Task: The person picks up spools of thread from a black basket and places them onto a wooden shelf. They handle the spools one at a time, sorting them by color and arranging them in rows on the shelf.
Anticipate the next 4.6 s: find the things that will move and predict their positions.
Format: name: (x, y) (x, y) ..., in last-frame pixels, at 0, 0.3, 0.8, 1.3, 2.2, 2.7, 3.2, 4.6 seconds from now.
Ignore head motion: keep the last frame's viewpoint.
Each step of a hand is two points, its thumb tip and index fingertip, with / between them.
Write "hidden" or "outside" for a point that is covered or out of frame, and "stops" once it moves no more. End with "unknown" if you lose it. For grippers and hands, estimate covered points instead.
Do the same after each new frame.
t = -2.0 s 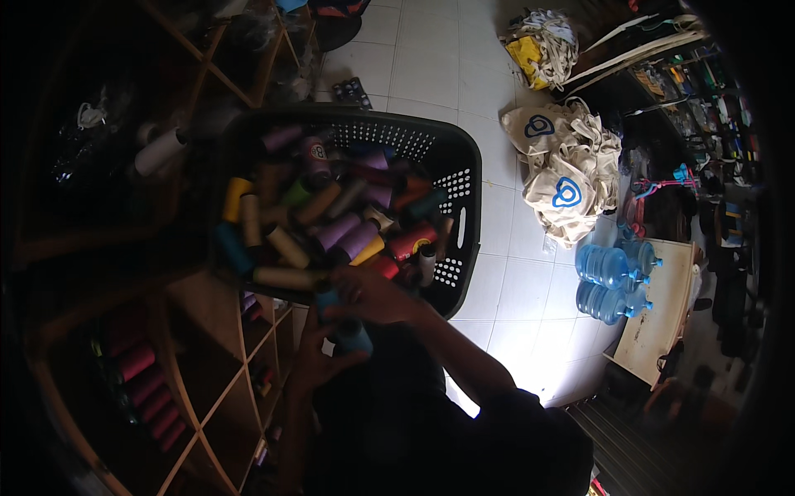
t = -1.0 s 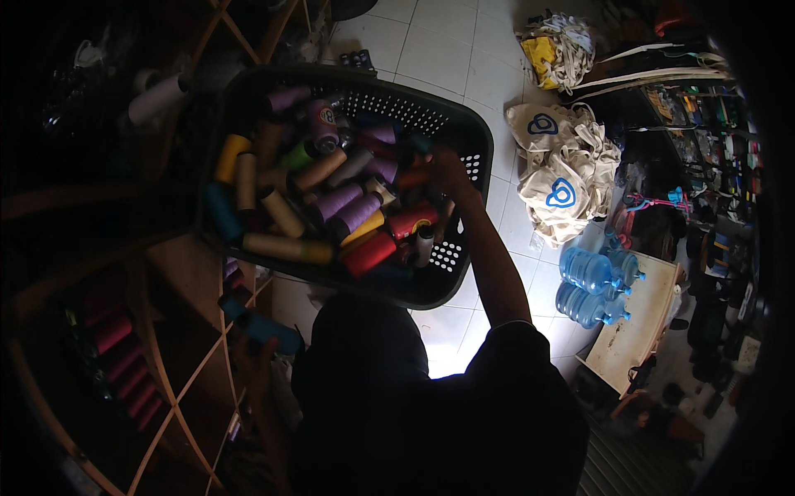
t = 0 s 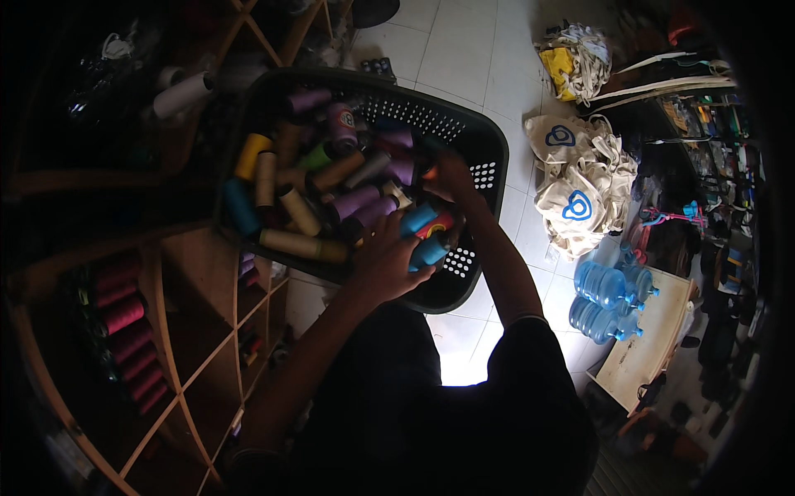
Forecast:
thick blue thread spool: (429, 253) (441, 211) (436, 182) stops
slim blue thread spool: (416, 221) (426, 180) (447, 166) stops
orange thread spool: (432, 177) (475, 186) (370, 257) (248, 374) (148, 441) (151, 443) (157, 453) (153, 432)
orange thread spool: hidden (483, 160) (312, 258) (222, 419) (266, 468) (252, 468) (165, 440) (146, 412)
left hand: (428, 271)/(419, 240) (440, 227)/(430, 196) (337, 270)/(313, 234) (228, 416)/(218, 409) (268, 465)/(262, 465) (254, 465)/(247, 465) (167, 444)/(164, 441) (161, 429)/(160, 429)
right hand: (423, 185)/(430, 155) (481, 163)/(496, 153) (378, 228)/(355, 216) (256, 374)/(244, 346) (153, 434)/(140, 429) (154, 437)/(142, 431) (189, 437)/(169, 432) (152, 414)/(140, 405)

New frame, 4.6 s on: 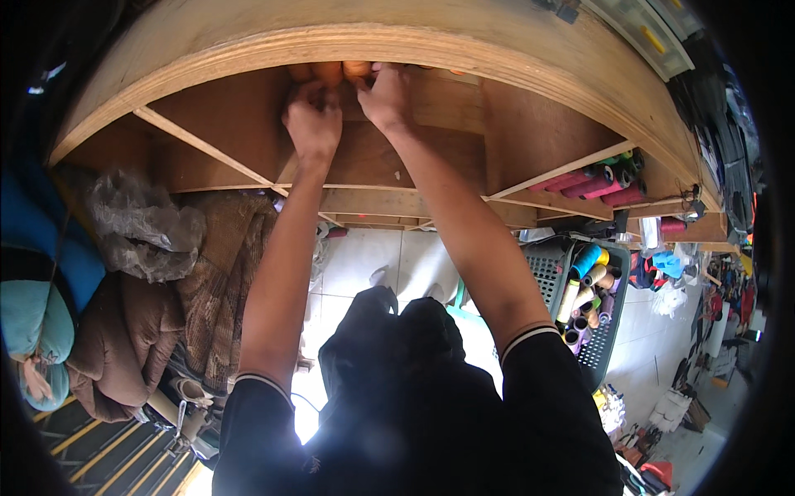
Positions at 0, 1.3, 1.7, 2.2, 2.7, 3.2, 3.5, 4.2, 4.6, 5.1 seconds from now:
thick blue thread spool: (576, 367) (576, 367) (576, 367) (576, 367) (576, 367) (569, 363) (571, 360) (622, 363) (581, 304) (554, 324)
slim blue thread spool: (591, 371) (591, 371) (591, 371) (591, 371) (591, 371) (585, 367) (588, 366) (651, 371) (626, 346) (587, 320)
red thread spool with label: hidden (560, 370) (544, 367) (588, 359) stops
left hand: (332, 91)/(320, 84) (436, 279)/(441, 274) (455, 296)/(454, 290) (458, 291)/(457, 283) (460, 298)/(462, 290) (500, 303)/(498, 297) (500, 301)/(499, 296) (577, 355)/(579, 338) (569, 285)/(561, 276) (539, 290)/(538, 304)
right hand: (355, 82)/(371, 63) (540, 371)/(557, 370) (530, 376)/(546, 361) (580, 357)/(588, 366) (555, 354)/(566, 360) (551, 352)/(561, 365) (552, 348)/(561, 365) (592, 350)/(599, 347) (564, 332)/(581, 315) (573, 293)/(574, 276)

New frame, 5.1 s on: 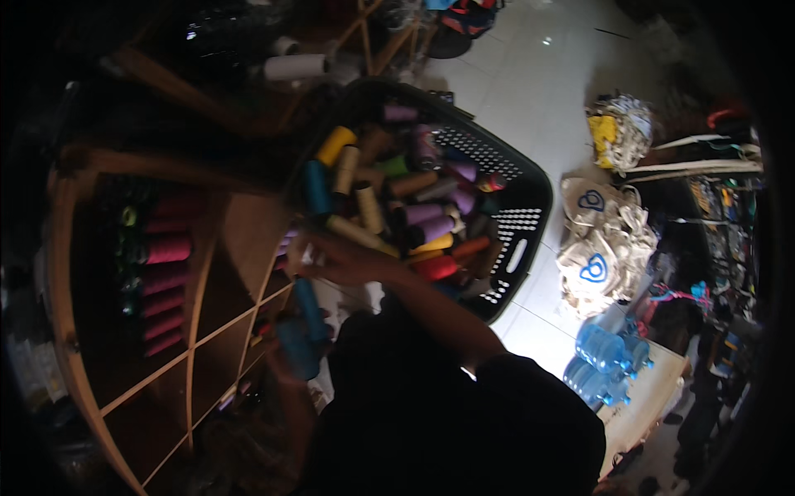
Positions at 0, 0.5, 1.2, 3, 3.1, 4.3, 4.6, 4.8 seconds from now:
thick blue thread spool: (298, 348) (271, 372) (255, 378) (188, 455) (188, 456) (168, 454) (172, 450) (179, 449)
slim blue thread spool: (309, 308) (270, 336) (214, 358) (161, 466) (161, 467) (143, 453) (135, 402) (132, 362)
blue thread spool: (317, 188) (303, 178) (337, 262) (139, 364) stops
left hand: (270, 335)/(306, 315) (253, 365)/(269, 340) (276, 355)/(280, 323) (212, 422)/(207, 414) (212, 423)/(206, 415) (183, 427)/(182, 401) (182, 431)/(178, 405) (190, 430)/(190, 411)
right hand: (303, 275)/(301, 245) (304, 191)/(321, 169) (345, 272)/(332, 233) (144, 357)/(136, 344) (147, 357)/(141, 344) (186, 411)/(169, 391) (159, 376)/(150, 356) (142, 343)/(134, 327)

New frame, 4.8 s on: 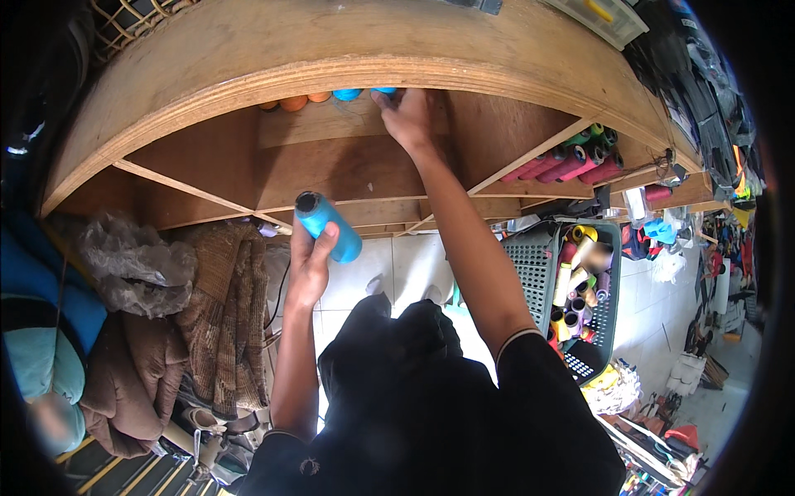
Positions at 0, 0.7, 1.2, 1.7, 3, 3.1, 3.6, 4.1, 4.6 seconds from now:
thick blue thread spool: (328, 227) (341, 208) (373, 219) (369, 217) hidden hidden hidden hidden hidden
large orange thread spool: hidden hidden hidden hidden hidden hidden hidden (582, 354) (557, 352)
left hand: (329, 223)/(327, 204) (341, 210)/(328, 179) (351, 196)/(379, 190) (337, 198)/(357, 187) (327, 227)/(310, 216) (320, 235)/(306, 228) (337, 241)/(328, 240) (367, 293)/(357, 290) (423, 268)/(421, 255)
right hand: (372, 97)/(386, 81) (373, 228)/(371, 181) (402, 237)/(404, 234) (395, 232)/(396, 230) (395, 85)/(415, 68) (393, 86)/(413, 66) (397, 97)/(417, 81) (518, 319)/(521, 320) (546, 358)/(555, 352)

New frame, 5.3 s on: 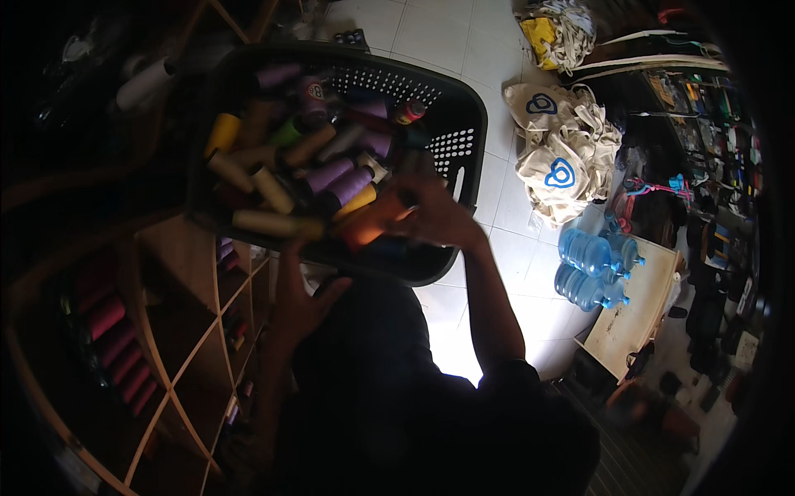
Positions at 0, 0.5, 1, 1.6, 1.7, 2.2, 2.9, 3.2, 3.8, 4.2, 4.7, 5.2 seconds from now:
large orange thread spool: (376, 219) (278, 268) (252, 287) (250, 286) (250, 289) (300, 298) (260, 293) (249, 298) (231, 322) (190, 406) (224, 479) (247, 471)
small orange thread spool: hidden hidden hidden hidden hidden (392, 201) hidden hidden (256, 290) (214, 349) (225, 432) (245, 439)
dark red thread spool: hidden hidden hidden hidden hidden hidden hidden (365, 111) (346, 169) (242, 255) (209, 410) (144, 404)
left hand: (335, 269)/(310, 240) (289, 273)/(277, 258) (254, 292)/(242, 273) (256, 288)/(257, 276) (255, 288)/(257, 276) (320, 295)/(314, 264) (264, 300)/(255, 287) (256, 263)/(245, 246) (244, 292)/(225, 267) (218, 377)/(208, 334) (240, 446)/(220, 423) (259, 440)/(250, 439)
right hand: (385, 225)/(387, 194) (423, 188)/(428, 175) (420, 188)/(420, 160) (415, 196)/(423, 191) (411, 194)/(418, 189) (400, 191)/(417, 175) (375, 127)/(389, 117) (359, 127)/(376, 115) (351, 156)/(343, 141) (252, 290)/(236, 235) (227, 420)/(200, 404) (150, 414)/(132, 391)

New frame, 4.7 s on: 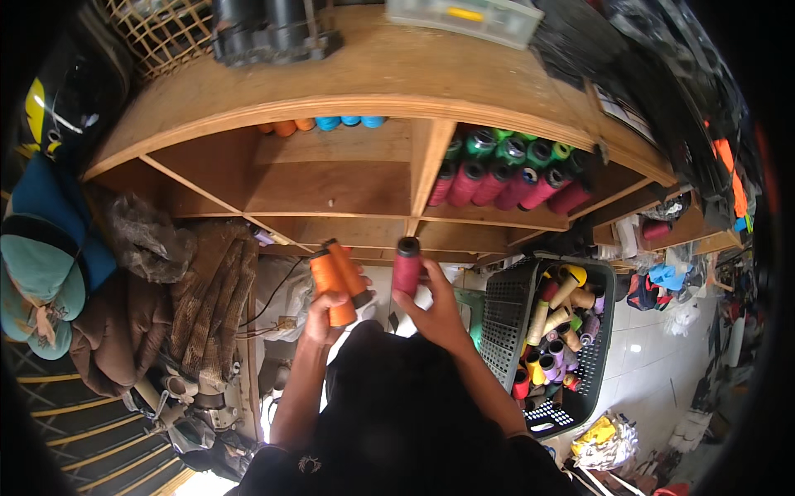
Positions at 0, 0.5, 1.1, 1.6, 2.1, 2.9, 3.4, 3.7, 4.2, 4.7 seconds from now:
large orange thread spool: (332, 289) (269, 286) hidden hidden (263, 264) (294, 223) (288, 214) (275, 212) (245, 233) (256, 216)
small orange thread spool: (349, 273) (282, 270) hidden hidden (275, 247) (303, 199) (297, 188) (305, 189) (269, 142) (270, 141)
dark red thread spool: (406, 269) (373, 147) hidden hidden hidden hidden hidden hidden hidden hidden
left hand: (342, 298)/(350, 262) (287, 293)/(279, 275) (383, 253)/(384, 228) (361, 249)/(365, 228) (274, 272)/(273, 234) (308, 233)/(304, 197) (304, 224)/(293, 186) (290, 214)/(282, 193) (247, 234)/(238, 217) (268, 223)/(250, 211)
right hand: (395, 293)/(411, 258) (364, 152)/(389, 133) (372, 144)/(393, 126) (367, 149)/(383, 127) (378, 148)/(385, 123) (371, 136)/(375, 125) (319, 223)/(320, 179) (299, 222)/(301, 183) (269, 155)/(273, 135) (274, 156)/(279, 133)

